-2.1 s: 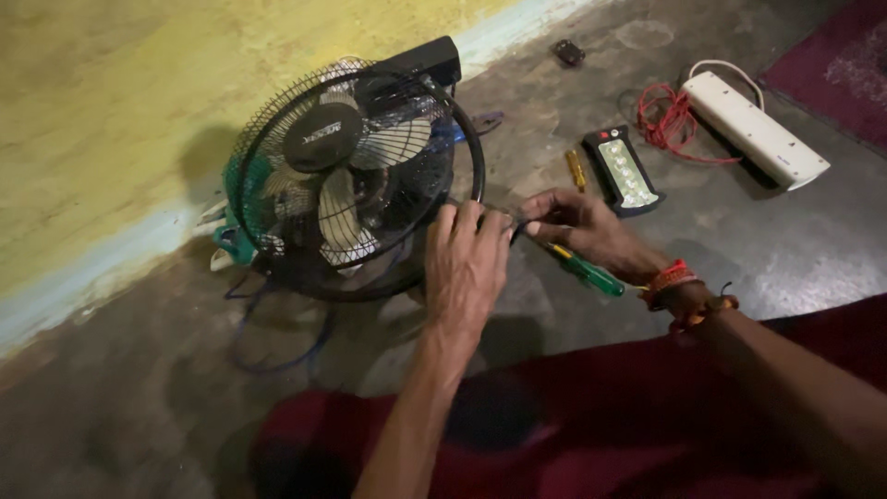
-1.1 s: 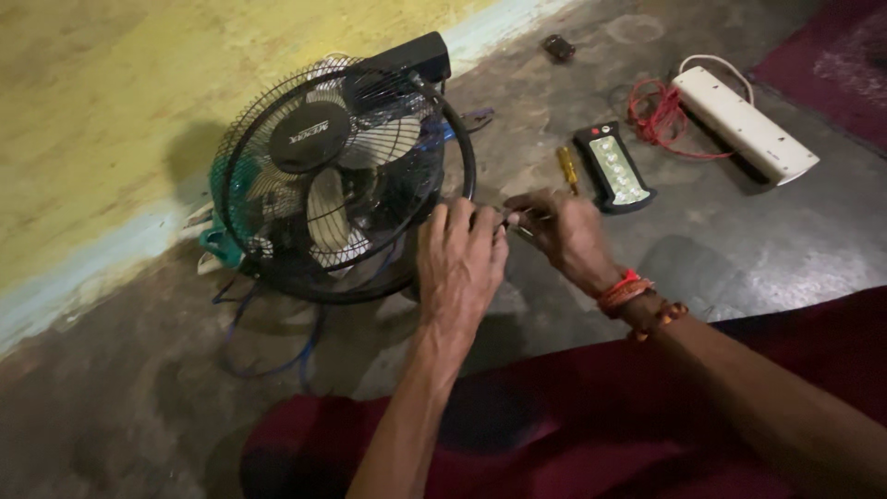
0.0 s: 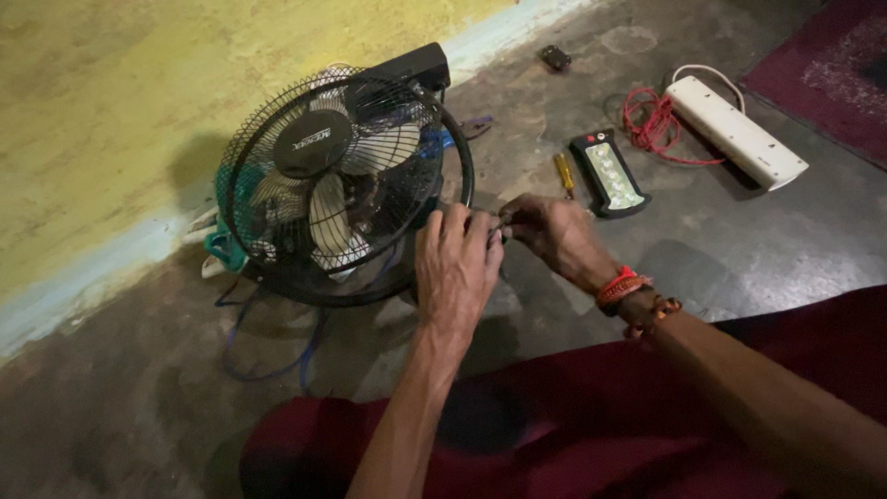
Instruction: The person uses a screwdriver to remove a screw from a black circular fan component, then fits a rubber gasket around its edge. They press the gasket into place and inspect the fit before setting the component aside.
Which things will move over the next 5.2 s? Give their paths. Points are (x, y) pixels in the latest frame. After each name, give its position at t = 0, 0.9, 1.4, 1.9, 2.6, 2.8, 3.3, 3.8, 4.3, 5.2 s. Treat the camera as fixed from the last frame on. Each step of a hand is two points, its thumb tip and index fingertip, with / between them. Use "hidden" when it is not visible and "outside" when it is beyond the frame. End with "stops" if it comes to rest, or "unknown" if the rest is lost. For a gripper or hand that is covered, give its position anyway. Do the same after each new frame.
round black fan base: (499, 238) (500, 237) (504, 241) (505, 247) (505, 247) (507, 246) (501, 237) (503, 233) (501, 230) (452, 261)
black rubber gasket ring: (503, 227) (504, 229) (509, 234) (515, 241) (515, 241) (517, 240) (509, 230) hidden hidden (460, 264)
left hand: (500, 236)/(484, 221) (501, 236)/(485, 225) (502, 237)/(487, 225) (500, 237)/(489, 224) (500, 237)/(491, 224) (499, 239)/(486, 223) (502, 238)/(489, 226) (507, 225)/(495, 210) (498, 225)/(497, 213) (439, 316)/(417, 309)
right hand: (510, 230)/(507, 214) (518, 233)/(511, 218) (518, 225)/(517, 210) (533, 215)/(521, 219) (524, 214)/(521, 224) (532, 219)/(527, 223) (525, 212)/(516, 209) (516, 212)/(507, 212) (511, 216)/(509, 207) (453, 267)/(494, 192)

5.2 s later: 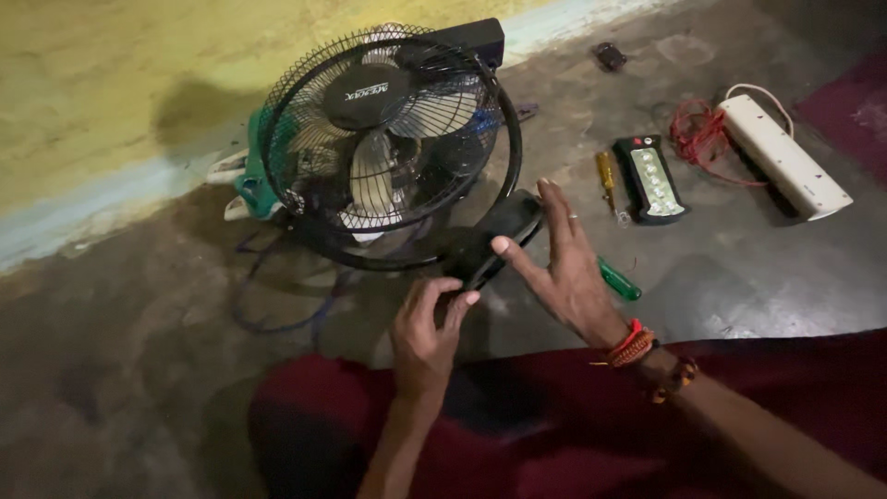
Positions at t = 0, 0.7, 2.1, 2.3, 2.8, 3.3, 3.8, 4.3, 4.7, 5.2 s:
round black fan base: (496, 241) (491, 245) (516, 229) (499, 183) (450, 109) (436, 100) (425, 90) (414, 96) (404, 94) (404, 96)
black rubber gasket ring: (504, 245) (499, 248) (519, 234) (499, 183) (450, 109) (436, 100) (425, 90) (414, 96) (404, 94) (404, 96)
left hand: (474, 293)/(452, 283) (471, 298)/(452, 288) (479, 280)/(446, 258) (460, 251)/(436, 231) (430, 223)/(408, 190) (404, 202)/(363, 168) (337, 134)/(348, 145) (324, 158)/(330, 161) (328, 170)/(335, 174) (331, 178)/(346, 171)
right hand: (499, 247)/(549, 179) (488, 260)/(544, 185) (536, 204)/(546, 176) (560, 142)/(567, 112) (541, 125)/(548, 106) (487, 140)/(561, 56) (454, 154)/(463, 157) (441, 158)/(452, 161) (432, 152)/(444, 154) (435, 153)/(447, 157)

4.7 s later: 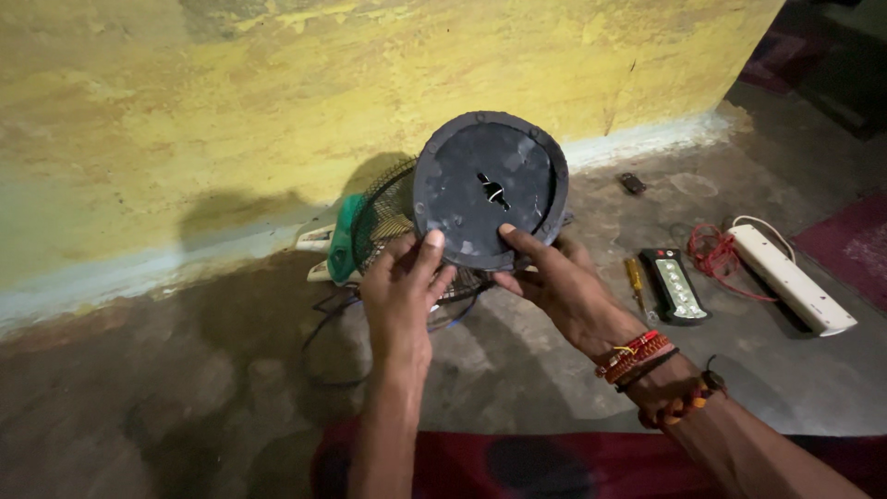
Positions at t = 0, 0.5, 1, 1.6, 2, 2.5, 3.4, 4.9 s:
round black fan base: (491, 191) (489, 193) (491, 194) (483, 191) (485, 196) (486, 197) (485, 196) (473, 206)
black rubber gasket ring: (491, 191) (489, 193) (491, 194) (483, 191) (485, 196) (486, 197) (485, 196) (471, 206)
left hand: (433, 238)/(431, 242) (434, 243)/(437, 241) (456, 257)/(450, 257) (460, 256)/(458, 254) (462, 263)/(462, 260) (465, 267)/(464, 267) (495, 267)/(488, 278) (468, 285)/(455, 285)
right hand: (509, 230)/(509, 235) (510, 232)/(511, 237) (509, 236)/(513, 236) (540, 251)/(555, 233) (516, 283)/(519, 245) (520, 287)/(528, 267) (524, 280)/(537, 266) (512, 299)/(521, 276)

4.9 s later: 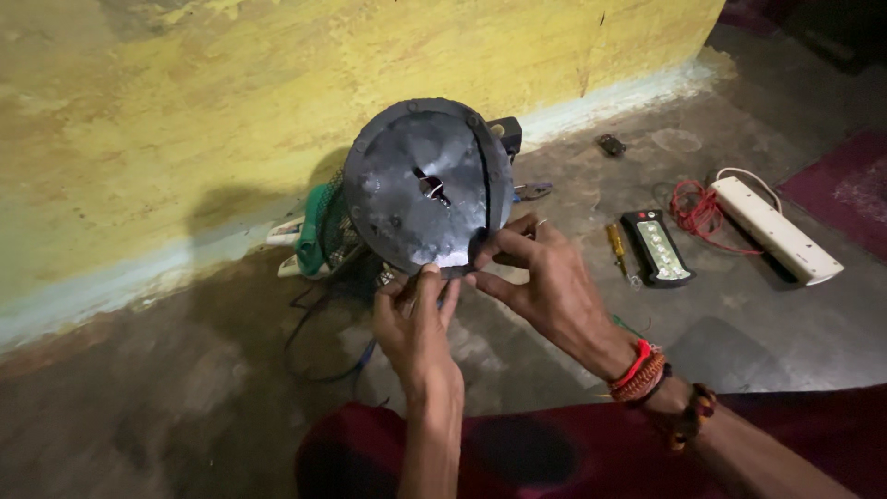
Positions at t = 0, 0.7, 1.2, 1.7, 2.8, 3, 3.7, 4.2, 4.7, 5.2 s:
black rubber gasket ring: (427, 187) (421, 192) (420, 189) (420, 185) (430, 188) (437, 188) (442, 189) (441, 198) stops
left hand: (431, 270)/(421, 271) (417, 272)/(412, 271) (424, 275)/(423, 268) (441, 262)/(445, 266) (452, 261)/(457, 277) (467, 261)/(467, 271) (488, 184)/(486, 142) (505, 160)/(499, 136) (510, 218)/(506, 156) (518, 216)/(500, 157)
right hand: (477, 282)/(484, 257) (472, 279)/(475, 261) (469, 277)/(470, 261) (472, 273)/(476, 254) (510, 229)/(521, 182) (518, 226)/(525, 193) (521, 221)/(521, 195) (525, 210)/(527, 196) (524, 213)/(526, 212) (523, 216)/(522, 214)

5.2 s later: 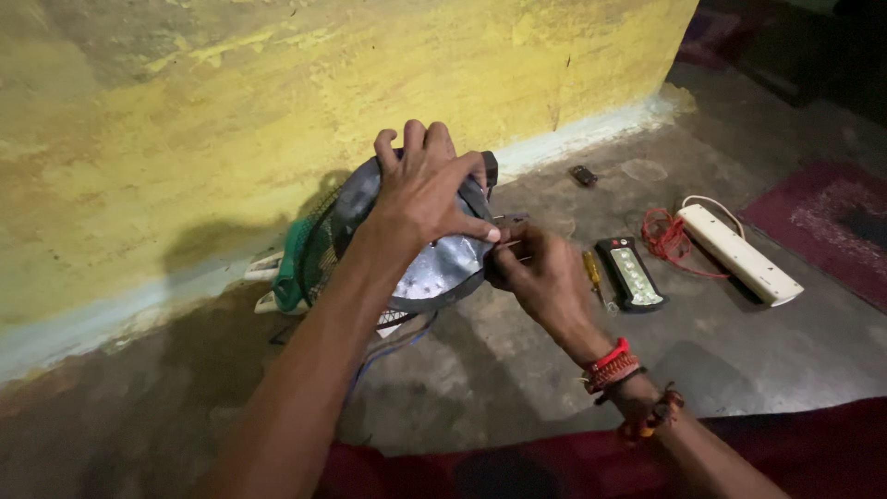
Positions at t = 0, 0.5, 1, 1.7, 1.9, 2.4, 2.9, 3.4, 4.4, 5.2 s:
left hand: (494, 249)/(475, 192) (493, 242)/(476, 187) (466, 267)/(443, 150) (471, 295)/(457, 157) (473, 295)/(457, 159) (472, 301)/(459, 162) (467, 301)/(461, 162) (465, 303)/(459, 165) (461, 307)/(459, 167) (464, 300)/(453, 162)
right hand: (499, 248)/(498, 246) (475, 282)/(472, 276) (473, 279)/(477, 270) (486, 272)/(482, 269) (487, 271)/(486, 268) (488, 267)/(489, 262) (492, 253)/(502, 248) (495, 258)/(494, 255) (496, 261)/(492, 271) (500, 259)/(487, 249)

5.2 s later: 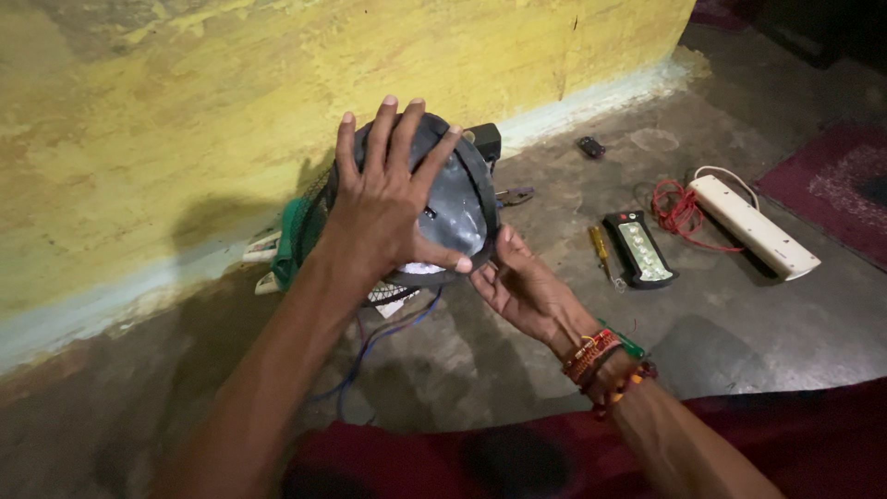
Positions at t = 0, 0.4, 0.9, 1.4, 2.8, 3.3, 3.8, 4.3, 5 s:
round black fan base: (419, 201) (428, 193) (431, 192) (431, 201) (430, 213) stops
black rubber gasket ring: (419, 201) (428, 193) (431, 192) (431, 201) (430, 213) stops
left hand: (465, 280)/(451, 134) (472, 267)/(455, 121) (491, 210)/(464, 117) (497, 163)/(476, 144) (481, 155)/(485, 141) (470, 133)/(460, 118) (468, 132)/(456, 124) (460, 123)/(443, 117) (455, 124)/(446, 121)
right hand: (504, 237)/(490, 227) (514, 220)/(500, 220) (508, 214)/(495, 214) (514, 212)/(499, 215) (504, 187)/(502, 186) (493, 174)/(499, 152) (486, 175)/(498, 141) (499, 150)/(497, 149) (493, 147)/(492, 145)

